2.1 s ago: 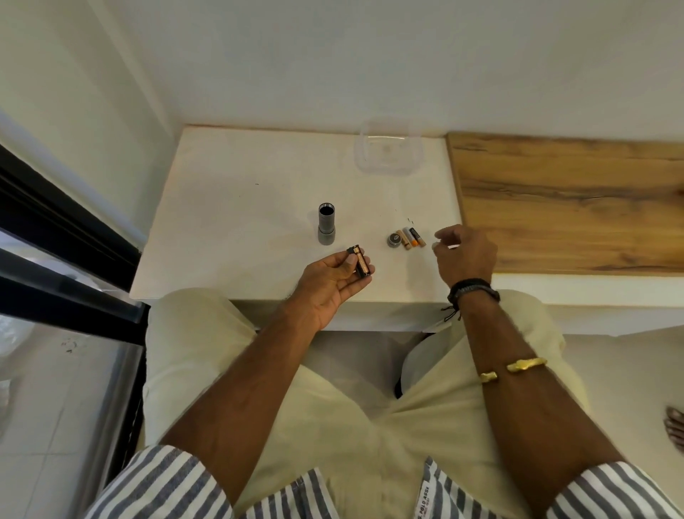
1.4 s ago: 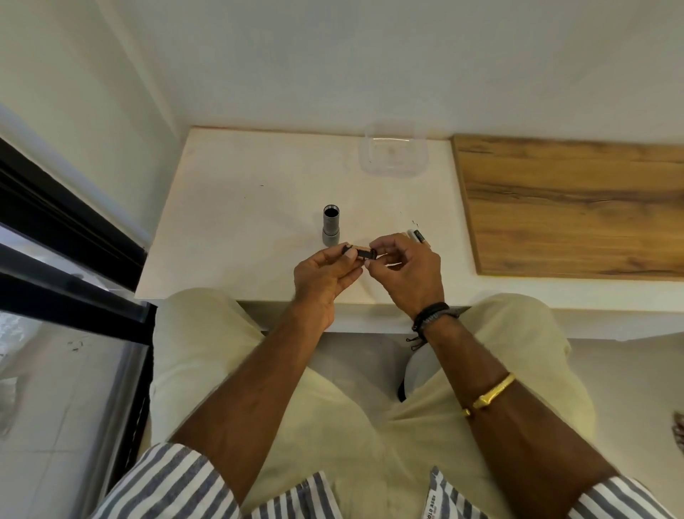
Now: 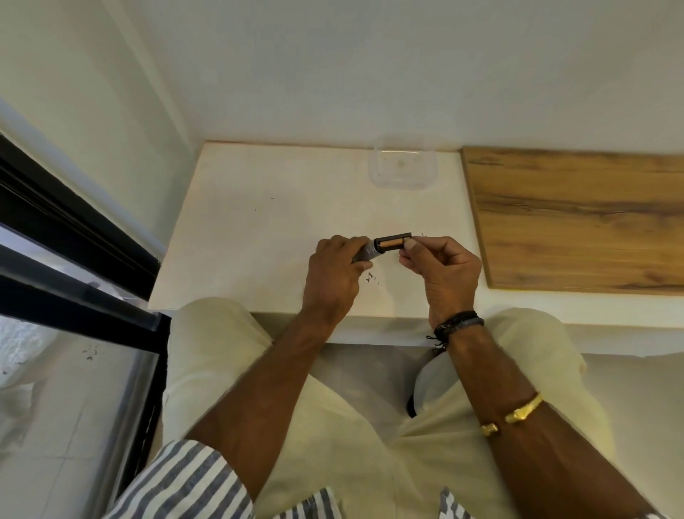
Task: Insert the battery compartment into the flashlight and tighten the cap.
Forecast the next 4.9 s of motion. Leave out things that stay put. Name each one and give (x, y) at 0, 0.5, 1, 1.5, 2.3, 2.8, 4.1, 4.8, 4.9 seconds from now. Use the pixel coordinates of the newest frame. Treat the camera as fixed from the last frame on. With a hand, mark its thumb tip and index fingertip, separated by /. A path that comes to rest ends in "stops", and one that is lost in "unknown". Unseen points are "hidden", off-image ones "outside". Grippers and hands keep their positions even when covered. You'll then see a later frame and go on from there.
grey metal flashlight: (363, 254) (370, 258) (368, 259) (369, 259) (371, 266) stops
grey flashlight tail cap: hidden hidden (408, 254) (406, 248) (391, 267) stops
left hand: (366, 259)/(364, 241) (367, 265)/(368, 246) (360, 269)/(362, 249) (363, 269)/(364, 249) (361, 279)/(367, 254) stops
right hand: (411, 247)/(413, 242) (393, 255)/(391, 254) (412, 253)/(415, 239) (401, 254)/(407, 243) (389, 275)/(389, 255) (384, 265)/(390, 264) (386, 271)/(383, 252) stops

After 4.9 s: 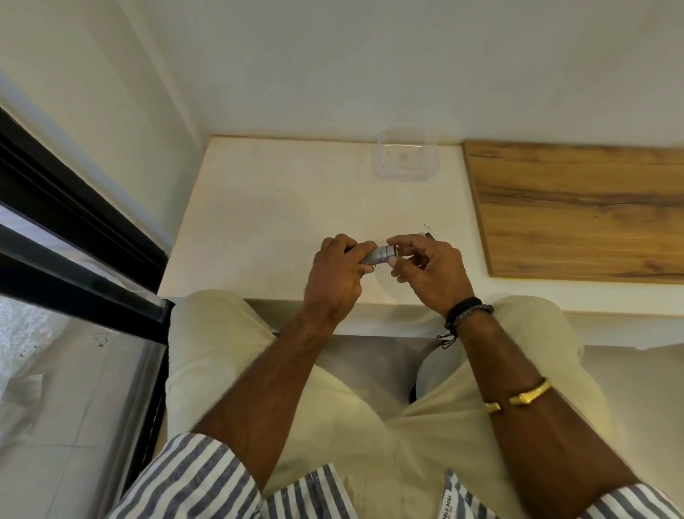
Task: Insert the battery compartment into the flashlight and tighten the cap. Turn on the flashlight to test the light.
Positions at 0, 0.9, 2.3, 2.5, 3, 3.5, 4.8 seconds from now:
grey metal flashlight: (372, 257) (374, 258) (377, 260) (379, 261) (374, 260) (375, 253) (417, 261)
grey flashlight tail cap: (392, 253) (393, 255) (394, 256) (397, 258) (392, 254) (396, 244) (450, 253)
left hand: (364, 268)/(369, 244) (365, 267)/(374, 247) (371, 266)/(378, 249) (372, 267)/(378, 250) (367, 266)/(374, 251) (381, 259)/(374, 237) (296, 225)/(344, 228)
right hand: (391, 257)/(390, 243) (393, 246)/(396, 262) (394, 247)/(395, 257) (396, 240)/(402, 263) (396, 257)/(392, 247) (391, 245)/(390, 242) (446, 250)/(437, 247)

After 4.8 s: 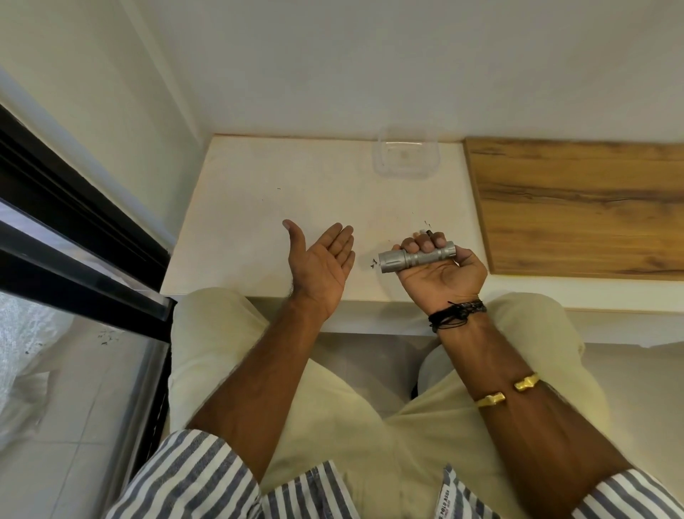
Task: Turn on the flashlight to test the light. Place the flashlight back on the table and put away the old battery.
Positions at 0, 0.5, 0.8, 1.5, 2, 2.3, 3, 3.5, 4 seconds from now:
grey metal flashlight: (417, 258) (417, 254) (408, 250) (428, 217) (441, 217) (436, 236) (432, 253) (418, 248) (378, 235)
grey flashlight tail cap: (450, 250) (448, 243) (437, 233) (463, 220) (475, 222) (471, 234) (465, 246) (441, 227) (385, 221)
left hand: (297, 223)/(344, 225) (300, 218)/(351, 227) (296, 222)/(344, 227) (282, 224)/(327, 224) (284, 224)/(327, 225) (291, 222)/(337, 228) (297, 225)/(341, 231) (371, 248)/(362, 233) (377, 252)/(368, 239)
right hand: (446, 247)/(437, 244) (450, 237)/(435, 237) (410, 236)/(415, 226) (427, 214)/(441, 206) (440, 214)/(452, 208) (456, 220)/(451, 215) (463, 240)/(447, 237) (421, 233)/(421, 230) (368, 232)/(378, 217)

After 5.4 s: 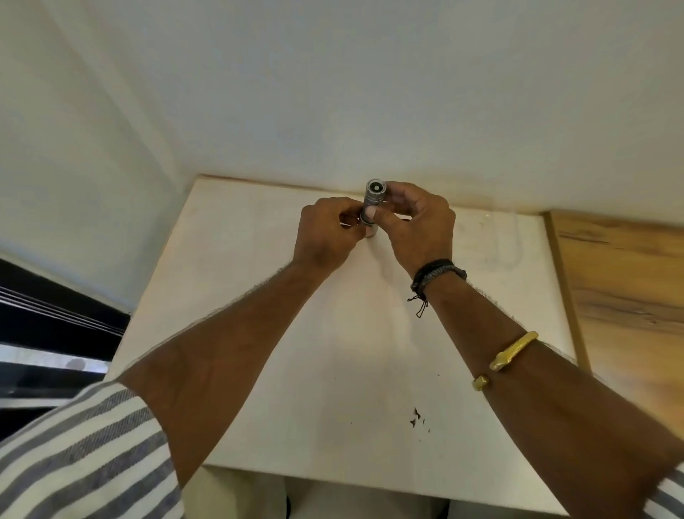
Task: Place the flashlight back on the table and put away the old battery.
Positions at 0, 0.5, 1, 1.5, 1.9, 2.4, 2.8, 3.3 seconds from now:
grey metal flashlight: (372, 205) (371, 181) stops
grey flashlight tail cap: (376, 188) (375, 163) (376, 156) stops
copper and orange batteries: (485, 375) (485, 375) (485, 375) (485, 375) (485, 375) (473, 385) (463, 327) (459, 231)
black battery: (514, 387) (514, 387) (514, 387) (514, 387) (514, 387) (512, 384) (510, 328) (477, 217)
left hand: (374, 226)/(370, 210) (372, 203)/(368, 189) (361, 198)/(347, 177) (415, 288)/(411, 276) (486, 379)/(488, 352) (468, 382)/(477, 381) (466, 328)/(464, 323) (460, 222)/(456, 211)
right hand: (369, 211)/(377, 187) (370, 190)/(380, 168) (382, 190)/(397, 169) (467, 281)/(471, 269) (528, 367)/(529, 358) (496, 378)/(504, 372) (501, 323)/(498, 316) (479, 216)/(475, 212)

